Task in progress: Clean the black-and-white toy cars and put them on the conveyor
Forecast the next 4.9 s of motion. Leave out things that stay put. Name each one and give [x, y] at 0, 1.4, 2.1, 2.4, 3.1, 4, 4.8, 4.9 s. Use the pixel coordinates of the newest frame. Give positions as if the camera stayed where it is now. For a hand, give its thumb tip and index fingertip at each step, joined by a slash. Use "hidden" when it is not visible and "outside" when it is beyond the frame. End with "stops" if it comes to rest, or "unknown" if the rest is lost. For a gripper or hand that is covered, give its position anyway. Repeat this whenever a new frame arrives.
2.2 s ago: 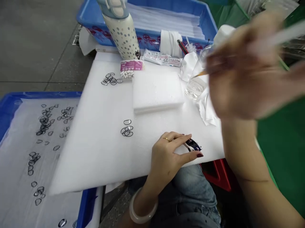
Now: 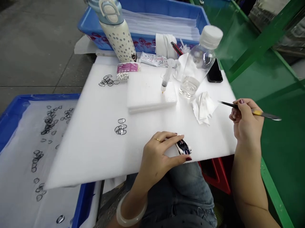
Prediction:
black-and-white toy car: [183, 148] [180, 141] stops
black tweezers with yellow band: [250, 111] [226, 98] stops
white cleaning cloth: [204, 108] [204, 117] [209, 116] [225, 113] [226, 115] [222, 105] [178, 147] [189, 137]
left hand: [191, 156]/[184, 136] [127, 128]/[132, 123] [119, 123]/[121, 127] [137, 139]/[145, 139] [129, 143]/[142, 138] [165, 144]/[167, 140] [171, 148]/[171, 143] [171, 149]/[171, 143]
right hand: [246, 101]/[245, 104] [206, 106]/[216, 115] [219, 97]/[219, 112] [246, 92]/[238, 96] [231, 94]/[231, 101] [216, 102]/[218, 106] [184, 153]/[178, 152] [190, 146]/[184, 146]

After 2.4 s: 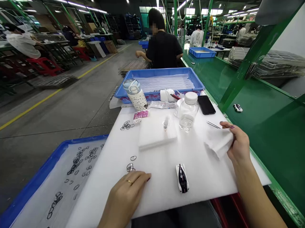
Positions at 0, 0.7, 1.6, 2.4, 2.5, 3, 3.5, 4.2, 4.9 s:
white cleaning cloth: [220, 142] [219, 145] [214, 136] [175, 183] [183, 173] [197, 165] [193, 171] [191, 174] [193, 175]
small black-rimmed clear window piece: hidden hidden [168, 180] [168, 185] [169, 184] [169, 185] [182, 180] stops
left hand: [143, 177]/[150, 176] [137, 181]/[148, 175] [165, 181]/[167, 176] [169, 183]/[170, 179] [169, 184]/[171, 179] [169, 186]/[171, 180] [180, 183]/[183, 178] [179, 180]/[180, 171] [181, 187]/[183, 166]
right hand: [228, 124]/[225, 127] [214, 129]/[219, 132] [206, 135]/[210, 138] [181, 189]/[176, 188] [185, 181]/[179, 181] [200, 173]/[192, 172] [192, 171]/[189, 173] [188, 177]/[188, 177] [191, 176]/[190, 175]

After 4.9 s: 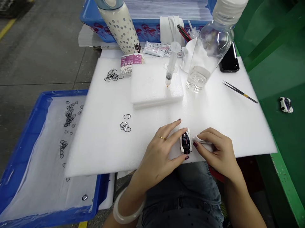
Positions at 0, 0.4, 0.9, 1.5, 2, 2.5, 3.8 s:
black-and-white toy car: [186, 141] [186, 141] [187, 141] [186, 140] [186, 141] [185, 141] [304, 138]
white cleaning cloth: [200, 141] [194, 150] [225, 118] stops
left hand: [184, 150]/[189, 130] [186, 152]/[191, 131] [188, 152]/[191, 132] [185, 147]/[191, 131] [184, 146]/[191, 132] [182, 148]/[191, 132] [169, 139]/[174, 135]
right hand: [197, 141]/[196, 141] [197, 153]/[191, 151] [220, 130]/[218, 120] [193, 141]/[192, 142] [197, 143]/[194, 143] [196, 152]/[187, 146] [293, 133]/outside

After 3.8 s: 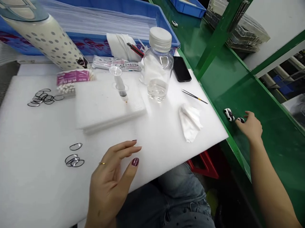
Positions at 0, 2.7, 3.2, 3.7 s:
black-and-white toy car: [241, 120] hidden hidden [238, 147]
black-and-white toy car: [229, 115] [153, 153] [151, 153] [151, 160]
clear plastic syringe: [120, 84] [171, 141] [172, 142] [117, 93]
left hand: [135, 158]/[139, 151] [152, 155]/[149, 150] [153, 156]/[150, 151] [153, 165]/[149, 148]
right hand: [234, 118]/[240, 113] [151, 121]/[167, 157] [139, 139]/[165, 161] [108, 71]/[97, 78]

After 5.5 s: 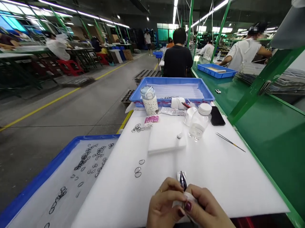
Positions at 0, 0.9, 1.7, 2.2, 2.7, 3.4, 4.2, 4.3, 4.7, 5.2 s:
white cleaning cloth: [191, 203] [182, 188] [184, 193] [194, 182] [193, 184] [192, 184] [198, 187] [206, 177] [213, 174] [211, 171]
small black-rimmed clear window piece: hidden [169, 193] [171, 193] [183, 190] [183, 188] stops
left hand: [183, 207]/[184, 200] [168, 195]/[169, 191] [171, 196]/[170, 190] [181, 192]/[183, 188] [180, 189]/[181, 179] [178, 189]/[182, 179] [177, 195]/[181, 179] [177, 195]/[180, 180] [181, 199]/[185, 193] [160, 194]/[167, 199]
right hand: [186, 201]/[185, 207] [186, 195]/[180, 197] [189, 199]/[183, 201] [192, 184]/[190, 185] [189, 187]/[189, 188] [188, 187]/[189, 188] [197, 188]/[194, 187] [205, 181]/[201, 173] [212, 182]/[207, 174] [194, 186]/[190, 180]

